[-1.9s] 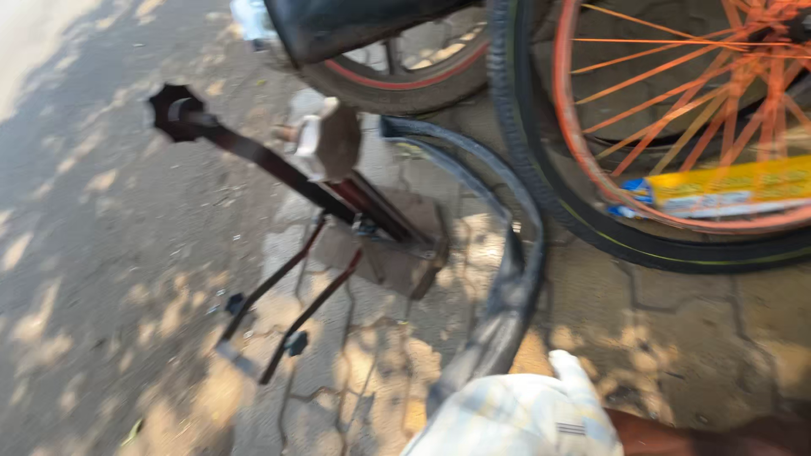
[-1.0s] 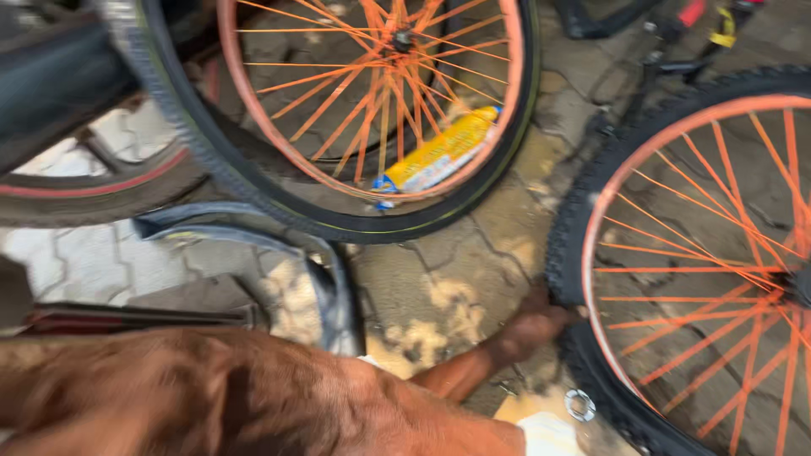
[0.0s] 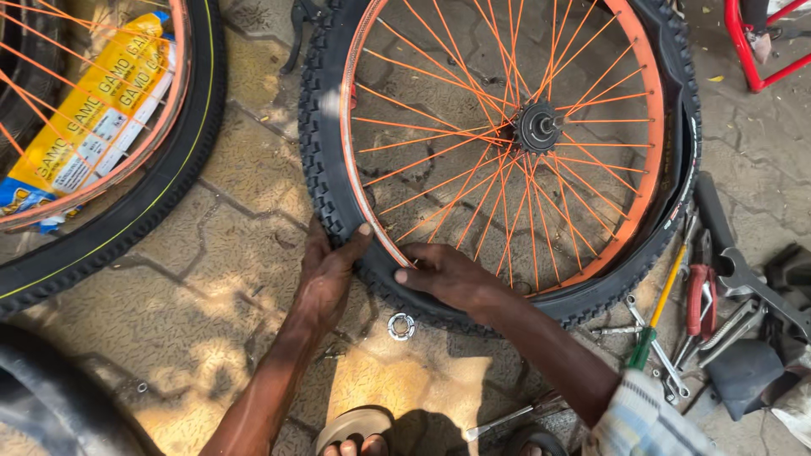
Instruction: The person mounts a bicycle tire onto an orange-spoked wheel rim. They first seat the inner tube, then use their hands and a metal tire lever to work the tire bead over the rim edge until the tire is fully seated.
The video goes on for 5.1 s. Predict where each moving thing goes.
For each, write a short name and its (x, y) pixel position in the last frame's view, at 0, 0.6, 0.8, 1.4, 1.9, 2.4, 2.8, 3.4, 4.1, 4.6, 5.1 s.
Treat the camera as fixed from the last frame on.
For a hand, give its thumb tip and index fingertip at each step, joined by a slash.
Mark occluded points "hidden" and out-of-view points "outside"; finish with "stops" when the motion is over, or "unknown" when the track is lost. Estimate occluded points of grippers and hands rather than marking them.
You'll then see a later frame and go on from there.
left hand: (363, 232)/(346, 205) (343, 168)/(342, 169) (362, 170)/(351, 168) (359, 165)/(325, 166) (356, 165)/(329, 166) (352, 161)/(323, 164) (353, 117)/(320, 111) (401, 313)/(414, 261) (419, 287)/(396, 251) (394, 226)/(375, 225) (391, 236)/(380, 217)
right hand: (393, 278)/(389, 265) (394, 278)/(391, 270) (387, 273)/(394, 273) (383, 278)/(395, 262) (410, 235)/(398, 227) (410, 235)/(399, 229) (435, 336)/(437, 271) (439, 346)/(448, 298) (443, 342)/(437, 305) (403, 269)/(410, 251) (395, 278)/(388, 270)

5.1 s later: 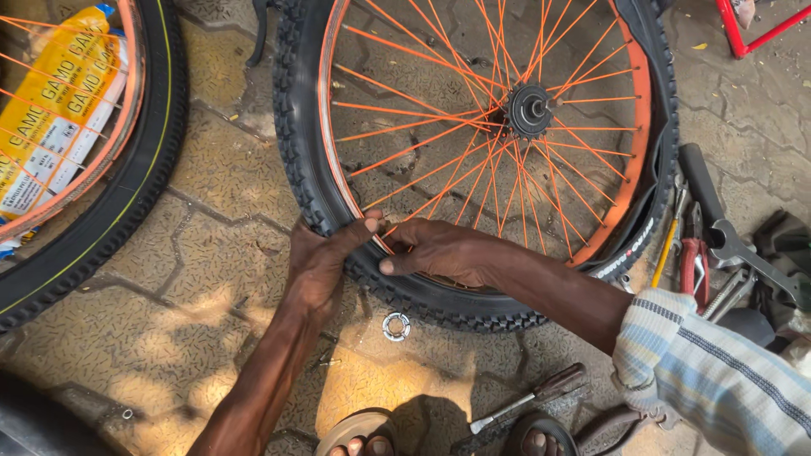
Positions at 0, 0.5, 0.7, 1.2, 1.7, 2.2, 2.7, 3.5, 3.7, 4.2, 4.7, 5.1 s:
left hand: (374, 226)/(361, 207) (357, 205)/(335, 206) (347, 178)/(312, 168) (396, 313)/(419, 255) (398, 299)/(410, 280) (403, 284)/(412, 271) (428, 284)/(416, 246) (318, 139)/(313, 170) (320, 139)/(327, 169) (314, 140)/(331, 170) (354, 171)/(334, 165) (361, 157)/(299, 119)
right hand: (380, 269)/(373, 261) (366, 263)/(373, 252) (377, 271)/(380, 239) (451, 338)/(445, 276) (460, 335)/(457, 289) (456, 334)/(448, 296) (437, 317)/(445, 290) (385, 262)/(377, 223) (385, 263)/(389, 223) (375, 250)/(354, 243) (360, 250)/(363, 230) (396, 268)/(402, 224)

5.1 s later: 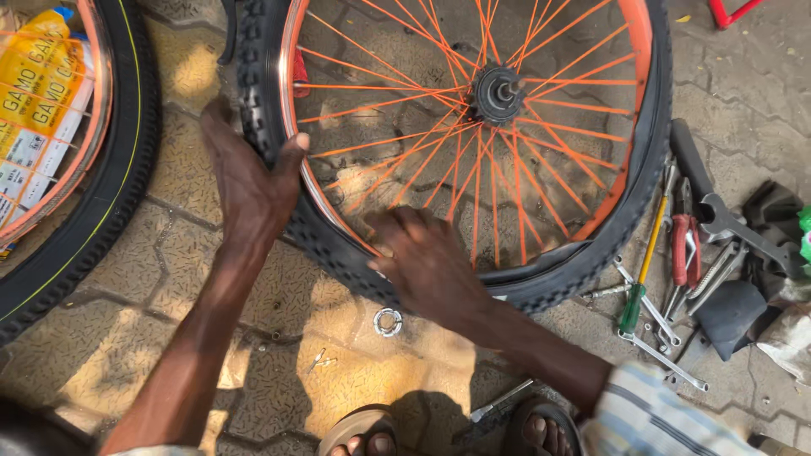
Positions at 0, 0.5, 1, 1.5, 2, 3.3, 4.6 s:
left hand: (320, 152)/(249, 117) (385, 295)/(403, 262) (386, 290)/(396, 284) (382, 286)/(388, 248) (281, 152)/(297, 188) (327, 144)/(263, 96) (358, 278)/(380, 252)
right hand: (371, 265)/(374, 218) (461, 330)/(439, 269) (469, 333)/(439, 284) (396, 285)/(404, 271) (366, 267)/(353, 257) (371, 249)/(370, 229) (525, 319)/(503, 252)

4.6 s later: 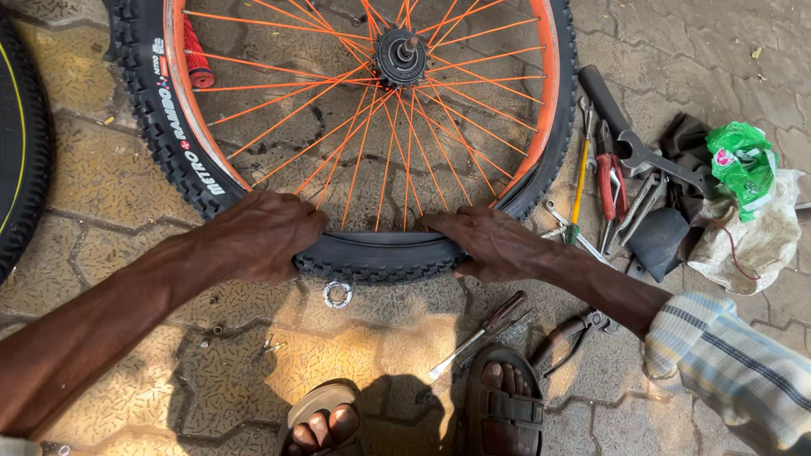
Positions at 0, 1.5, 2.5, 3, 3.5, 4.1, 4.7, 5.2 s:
left hand: (280, 261)/(299, 232) (286, 262)/(302, 237) (300, 270)/(309, 247) (305, 281)/(313, 243) (306, 286)/(316, 245) (259, 267)/(274, 225) (253, 188)/(217, 200) (260, 200)/(244, 195)
right hand: (458, 280)/(427, 218) (434, 286)/(415, 245) (393, 295)/(379, 246) (377, 266)/(374, 257) (331, 282)/(335, 232) (321, 285)/(322, 250) (301, 276)/(286, 233) (272, 237)/(291, 227)

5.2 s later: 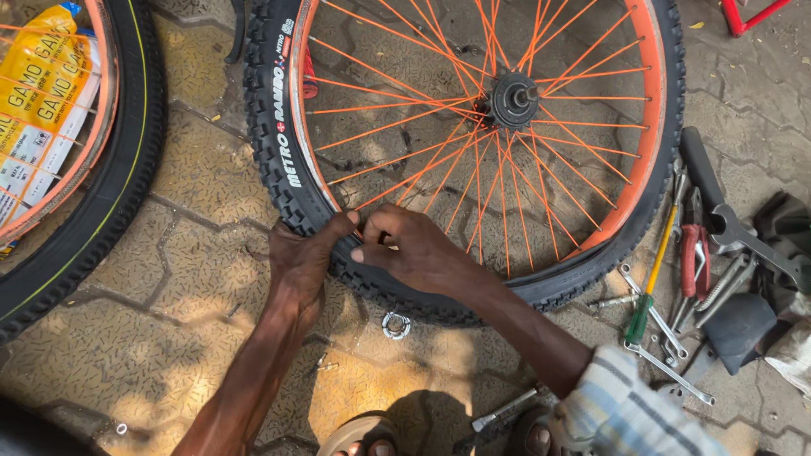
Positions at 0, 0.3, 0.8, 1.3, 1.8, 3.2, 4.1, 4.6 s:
left hand: (353, 221)/(338, 212) (355, 221)/(342, 212) (346, 217)/(341, 193) (324, 160)/(298, 141) (333, 162)/(273, 108) (381, 266)/(393, 262) (370, 291)/(386, 271) (377, 309)/(387, 281)
right hand: (356, 258)/(374, 250) (356, 259)/(351, 223) (349, 246)/(348, 232) (338, 243)/(335, 230) (372, 278)/(370, 232) (454, 305)/(465, 296) (430, 301)/(432, 275) (429, 300)/(429, 301)

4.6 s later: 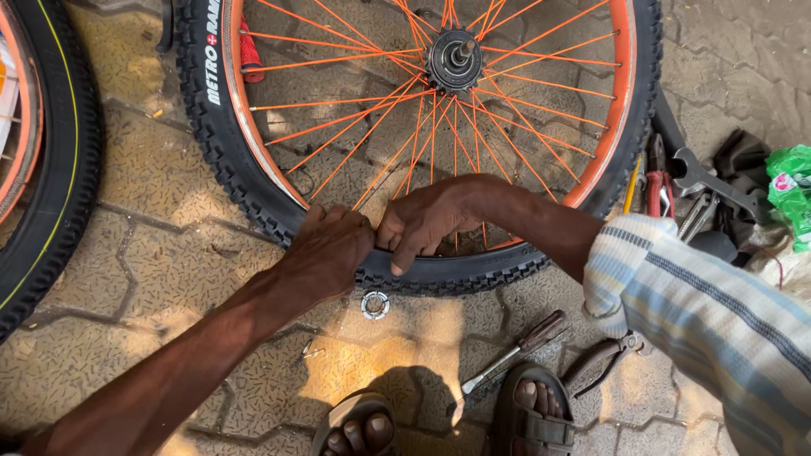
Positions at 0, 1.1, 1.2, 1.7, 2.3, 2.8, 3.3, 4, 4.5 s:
orange-spoked wheel with knobby black tire: (431, 71) (429, 77) (435, 78) (430, 79) (429, 79) (431, 84) (422, 87) stops
flat metal lever with dark brown handle: (514, 352) (514, 352) (514, 352) (512, 356) (436, 289) (420, 229) (424, 227) (360, 267) (349, 306)
left hand: (348, 289)/(356, 260) (323, 212)/(302, 203) (325, 216)/(303, 204) (322, 215)/(306, 206) (327, 218)/(309, 208) (329, 216)/(313, 210) (323, 213)/(310, 208) (327, 217)/(317, 213) (317, 214)/(307, 201)
right hand: (395, 275)/(397, 275) (384, 272)/(372, 269) (384, 258)/(380, 253) (514, 378)/(490, 353) (420, 285)/(405, 268) (431, 250)/(407, 227) (421, 232)/(394, 230) (351, 299)/(352, 280) (327, 327)/(331, 299)

